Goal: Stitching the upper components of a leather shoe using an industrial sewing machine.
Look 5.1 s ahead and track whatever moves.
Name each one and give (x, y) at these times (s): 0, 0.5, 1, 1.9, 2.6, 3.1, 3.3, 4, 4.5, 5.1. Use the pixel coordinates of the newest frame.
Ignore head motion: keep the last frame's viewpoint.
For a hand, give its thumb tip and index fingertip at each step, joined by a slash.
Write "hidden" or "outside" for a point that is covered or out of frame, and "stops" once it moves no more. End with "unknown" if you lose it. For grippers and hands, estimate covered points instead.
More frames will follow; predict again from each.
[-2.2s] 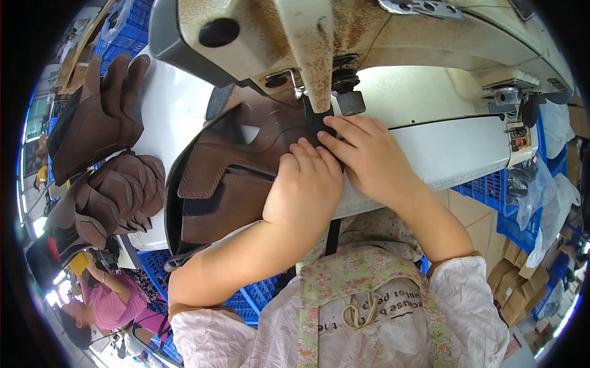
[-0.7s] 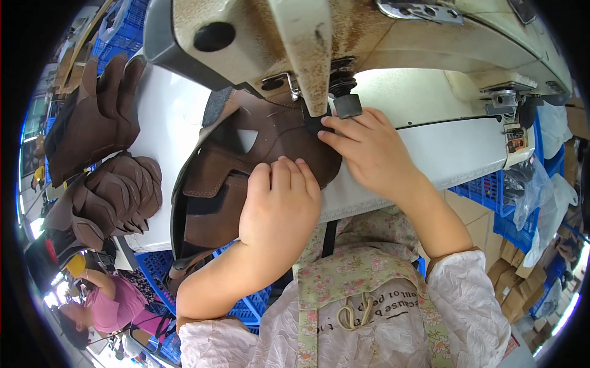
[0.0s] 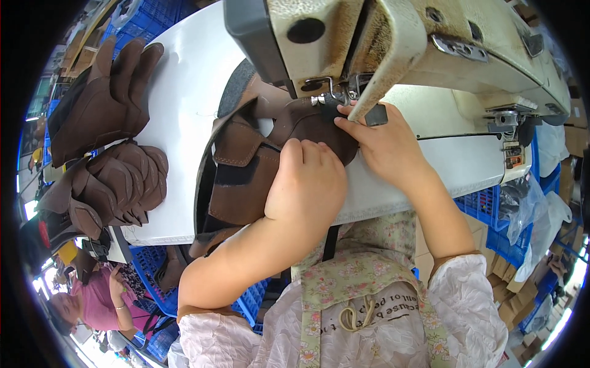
brown leather boot upper with dark lining: (258, 156) (245, 146) (237, 134) (263, 129) (270, 132) (239, 140) (232, 141) (228, 130) (225, 119) (219, 100)
left hand: (315, 175)/(316, 152) (305, 161)/(309, 140) (296, 156)/(302, 134) (318, 156)/(311, 150) (342, 162)/(330, 130) (324, 167)/(324, 131) (315, 165)/(319, 129) (321, 161)/(323, 128) (320, 145)/(321, 126) (306, 143)/(313, 120)
right hand: (360, 137)/(345, 125) (362, 127)/(341, 115) (364, 124)/(338, 114) (375, 119)/(345, 106) (376, 104)/(355, 98) (355, 108)/(338, 106) (350, 106)/(333, 104) (348, 107)/(342, 104) (357, 98)/(336, 99) (369, 107)/(363, 102)

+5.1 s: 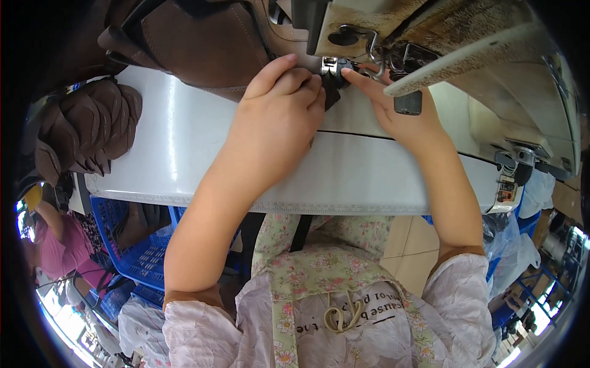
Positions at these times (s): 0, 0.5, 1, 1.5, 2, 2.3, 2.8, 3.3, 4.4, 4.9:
brown leather boot upper with dark lining: (217, 46) (224, 41) (231, 35) (232, 30) (240, 30) (243, 22) (235, 8) (213, 1) outside outside
left hand: (301, 115)/(317, 91) (308, 124)/(311, 97) (296, 121)/(304, 97) (296, 117)/(306, 94) (302, 109)/(309, 86) (302, 97)/(309, 78) (300, 89)/(305, 74) (298, 93)/(301, 83) (295, 87)/(302, 73) (268, 75)/(287, 56)
right hand: (379, 97)/(375, 89) (372, 92)/(339, 74) (369, 103)/(344, 80) (359, 99)/(347, 85) (355, 88)/(355, 82) (353, 81)/(356, 81) (358, 95)/(357, 94) (352, 95)/(365, 105) (360, 97)/(362, 98) (578, 153)/(576, 146)

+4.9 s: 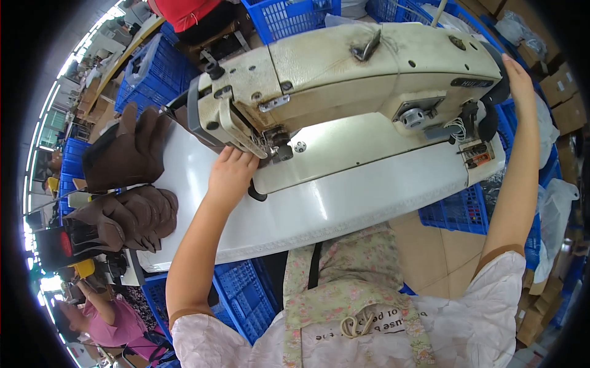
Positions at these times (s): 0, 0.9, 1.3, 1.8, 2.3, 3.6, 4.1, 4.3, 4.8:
brown leather boot upper with dark lining: (183, 115) hidden hidden (203, 153) (212, 152) (165, 167) (144, 207) (136, 216) (135, 223)
orange-handled thread snips: (478, 159) (478, 159) (475, 166) (310, 225) (263, 194) (254, 186) (252, 242) (236, 268) (197, 256)
left hand: (248, 168)/(255, 152) (235, 170)/(244, 152) (234, 170)/(242, 152) (261, 168)/(259, 161) (273, 173)/(267, 171) (167, 192)/(159, 168) (102, 251)/(95, 238) (104, 261)/(99, 247) (114, 270)/(112, 255)
right hand: (512, 59)/(510, 56) (494, 108)/(496, 103) (477, 171)/(476, 167) (294, 232)/(286, 198) (243, 191)/(245, 161) (262, 193)/(262, 174) (250, 251)/(239, 221) (227, 260)/(213, 250) (190, 251)/(174, 236)

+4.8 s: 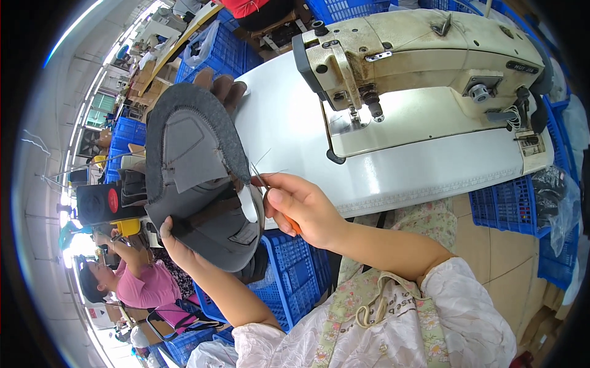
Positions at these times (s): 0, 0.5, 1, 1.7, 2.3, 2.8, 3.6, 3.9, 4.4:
brown leather boot upper with dark lining: (201, 175) (207, 179) (211, 367) outside (324, 351) (321, 347) (322, 336) (322, 336) hidden
orange-handled thread snips: (275, 201) (280, 200) (329, 186) (334, 164) (332, 170) (332, 172) (330, 177) (321, 186) (311, 198)
left hand: (168, 219)/(168, 205) (175, 220)/(174, 206) outside (308, 367)/(297, 366) (322, 324)/(313, 325) (316, 359)/outside (320, 343)/(317, 348) (321, 349)/(315, 354) (182, 127)/(166, 117)
right hand: (270, 191)/(252, 180) (278, 193)/(257, 182) (315, 173)/(306, 163) (326, 155)/(315, 148) (323, 161)/(313, 152) (322, 163)/(312, 154) (320, 170)/(311, 158) (322, 190)/(312, 177) (313, 206)/(302, 191)

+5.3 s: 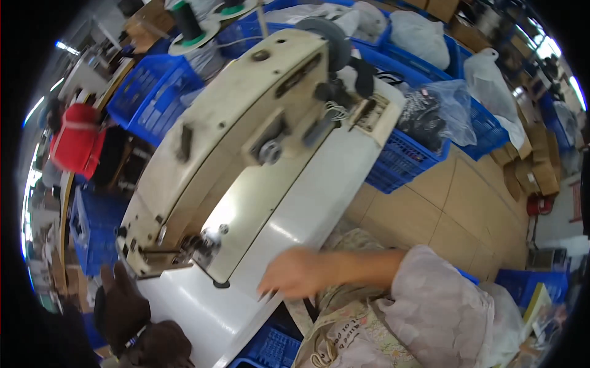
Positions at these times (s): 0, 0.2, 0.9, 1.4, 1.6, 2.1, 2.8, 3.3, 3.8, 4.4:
brown leather boot upper with round badge: (119, 304) (120, 301) (121, 296) (122, 292) (124, 295) (166, 339) (237, 315) (261, 330) (245, 348) (226, 298)
orange-handled thread snips: (272, 293) (373, 127) (386, 112) stops
curved black fabric strip: (363, 75) (363, 75) (371, 84) (365, 76) (366, 75) (425, 58) (266, 279) (288, 287) (292, 337) (260, 275)
right hand: (278, 292)/(262, 292) (385, 132)/(370, 124) (354, 62)/(360, 58) (351, 57)/(358, 51) (354, 56)/(362, 55) (425, 47)/(413, 45) (278, 292)/(260, 277) (295, 302)/(280, 285) (294, 353)/(266, 345) (267, 290)/(259, 272)

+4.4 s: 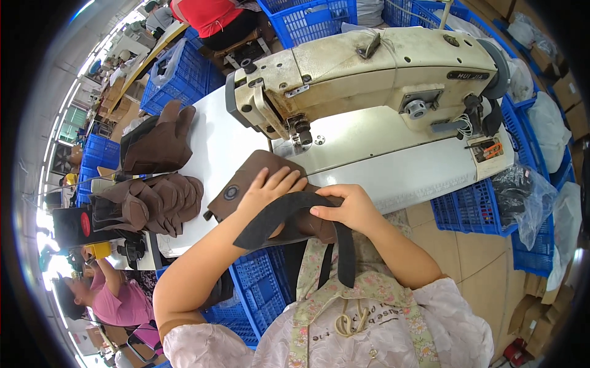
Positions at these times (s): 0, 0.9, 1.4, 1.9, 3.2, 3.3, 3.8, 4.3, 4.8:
brown leather boot upper with round badge: (267, 198) (281, 201) (275, 196) (278, 200) (275, 198) (275, 198) (276, 187) stops
curved black fabric strip: (309, 201) (355, 166) (310, 160) (362, 184) (365, 180) (365, 181) (367, 171) (368, 168) (367, 166)
left hand: (281, 217)/(303, 181) (292, 215)/(303, 176) (292, 214)/(307, 179) (293, 216)/(303, 175) (292, 215)/(303, 175) (289, 215)/(305, 176) (290, 200)/(307, 162) (290, 193)/(302, 160) (291, 190)/(302, 158)
right hand: (312, 213)/(314, 196) (364, 181)/(377, 175) (319, 175)/(323, 163) (314, 196)/(317, 172) (311, 196)/(317, 173) (312, 196)/(316, 172) (314, 181)/(319, 162) (313, 171)/(322, 164) (313, 171)/(322, 165)

